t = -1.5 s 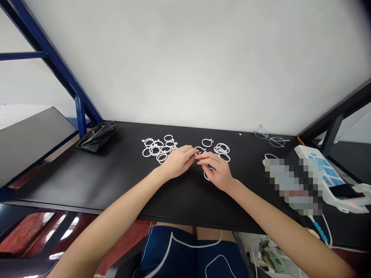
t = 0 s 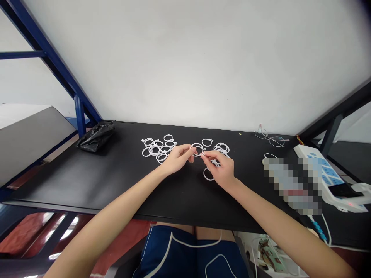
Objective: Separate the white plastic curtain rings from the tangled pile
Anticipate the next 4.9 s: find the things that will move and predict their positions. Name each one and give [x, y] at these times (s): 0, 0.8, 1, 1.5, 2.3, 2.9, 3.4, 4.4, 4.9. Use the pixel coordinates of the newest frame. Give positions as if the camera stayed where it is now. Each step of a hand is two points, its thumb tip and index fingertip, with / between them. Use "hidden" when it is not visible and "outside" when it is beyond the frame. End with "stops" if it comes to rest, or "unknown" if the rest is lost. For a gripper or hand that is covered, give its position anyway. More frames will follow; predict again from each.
white plastic curtain ring: [197, 150] [192, 156] [192, 158] [193, 159] [192, 159] [188, 155] [183, 154] hidden hidden
left hand: [197, 148]/[197, 155] [199, 156]/[197, 155] [201, 160]/[198, 155] [198, 156]/[196, 162] [198, 157]/[195, 163] [193, 152]/[191, 157] [193, 160]/[186, 152] [194, 156]/[199, 151] [200, 161]/[198, 157]
right hand: [204, 157]/[203, 157] [200, 162]/[200, 162] [200, 162]/[200, 162] [202, 163]/[201, 169] [202, 162]/[204, 171] [209, 157]/[205, 164] [208, 153]/[202, 150] [204, 158]/[199, 160] [204, 158]/[199, 163]

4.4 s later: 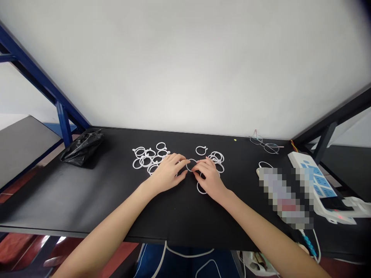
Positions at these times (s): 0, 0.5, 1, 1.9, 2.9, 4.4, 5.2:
white plastic curtain ring: [191, 164] [189, 166] [190, 166] [188, 165] [184, 170] [182, 176] [183, 176]
left hand: [186, 170]/[191, 164] [192, 176]/[190, 172] [193, 171]/[192, 164] [190, 166]/[194, 158] [192, 169]/[191, 169] [188, 174]/[185, 180] [188, 174]/[186, 180]
right hand: [196, 170]/[192, 174] [195, 174]/[191, 180] [197, 174]/[193, 179] [196, 168]/[195, 168] [193, 173]/[193, 172] [193, 179]/[196, 190] [193, 180]/[197, 190]

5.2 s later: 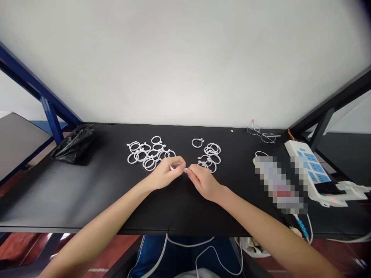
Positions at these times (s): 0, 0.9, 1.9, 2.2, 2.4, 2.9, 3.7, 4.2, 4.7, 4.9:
white plastic curtain ring: [178, 168] [174, 161] [174, 161] [174, 161] [174, 161] hidden hidden hidden hidden hidden
white plastic curtain ring: [197, 143] [197, 143] [198, 146] [197, 147] [194, 150] [195, 153] [197, 153] [197, 152] [195, 150] [192, 152]
left hand: [183, 165]/[181, 172] [183, 160]/[179, 161] [179, 161]/[178, 158] [179, 162]/[178, 159] [180, 162]/[178, 161] [181, 163]/[178, 161] [181, 163]/[178, 161] [181, 163]/[178, 161] [183, 161]/[183, 151] [185, 164]/[187, 152]
right hand: [188, 171]/[193, 181] [196, 156]/[196, 149] [198, 154]/[194, 152] [198, 155]/[194, 152] [198, 155]/[195, 152] [200, 155]/[197, 156] [197, 157]/[198, 161] [198, 155]/[200, 159] [197, 155]/[198, 159] [194, 158]/[195, 161]

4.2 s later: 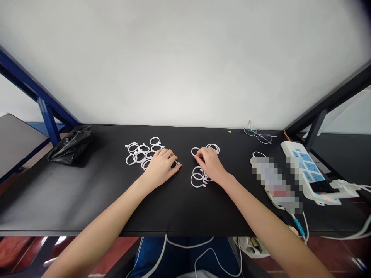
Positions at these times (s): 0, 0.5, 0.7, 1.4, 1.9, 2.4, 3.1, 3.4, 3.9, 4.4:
white plastic curtain ring: [196, 152] [194, 150] [191, 153] [186, 159] [186, 162] [184, 163] [182, 162] stops
left hand: [180, 164]/[177, 161] [182, 162]/[182, 151] [184, 164]/[186, 153] [183, 165]/[185, 162] [188, 169]/[183, 165] [188, 169]/[183, 163] [184, 166]/[188, 157] [187, 169]/[187, 152] [185, 167]/[184, 158] [186, 166]/[184, 161]
right hand: [197, 156]/[198, 159] [196, 156]/[196, 159] [193, 158]/[194, 162] [189, 166]/[188, 164] [196, 159]/[191, 157] [194, 161]/[189, 158] [193, 161]/[189, 160] [191, 163]/[188, 163] [189, 164]/[187, 164] [192, 164]/[191, 169]

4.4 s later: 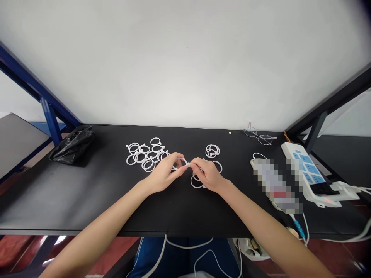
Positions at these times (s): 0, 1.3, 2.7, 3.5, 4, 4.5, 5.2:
left hand: [185, 166]/[184, 162] [187, 168]/[185, 165] [185, 165]/[186, 161] [185, 164]/[184, 164] [186, 165]/[188, 162] [181, 160]/[180, 160] [175, 161]/[177, 162]
right hand: [192, 165]/[191, 170] [190, 168]/[191, 173] [187, 170]/[185, 175] [187, 169]/[183, 166] [190, 166]/[184, 165] [197, 154]/[201, 144] [194, 157]/[199, 150]

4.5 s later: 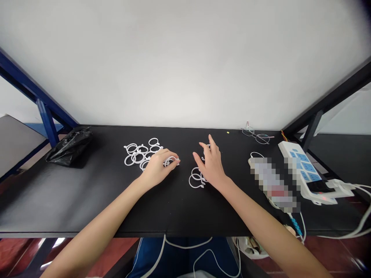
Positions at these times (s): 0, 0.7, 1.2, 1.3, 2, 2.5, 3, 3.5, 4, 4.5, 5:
white plastic curtain ring: hidden hidden hidden hidden [205, 151] [204, 152] [200, 153] [197, 155] [192, 158] [195, 160] [192, 165]
left hand: [179, 160]/[178, 160] [174, 161]/[175, 162] [170, 161]/[175, 160] [170, 161]/[175, 160] [170, 161]/[176, 159] [168, 161]/[176, 160] [168, 160]/[176, 158] [171, 161]/[176, 159] [176, 161]/[176, 158] [176, 158]/[177, 157] [189, 177]/[190, 160]
right hand: [195, 153]/[199, 144] [192, 157]/[197, 150] [192, 156]/[194, 150] [192, 155]/[193, 150] [192, 155]/[192, 151] [191, 156]/[191, 153] [194, 154]/[191, 154] [195, 156]/[190, 156] [198, 157]/[189, 154] [197, 157]/[193, 156] [193, 162]/[189, 161]

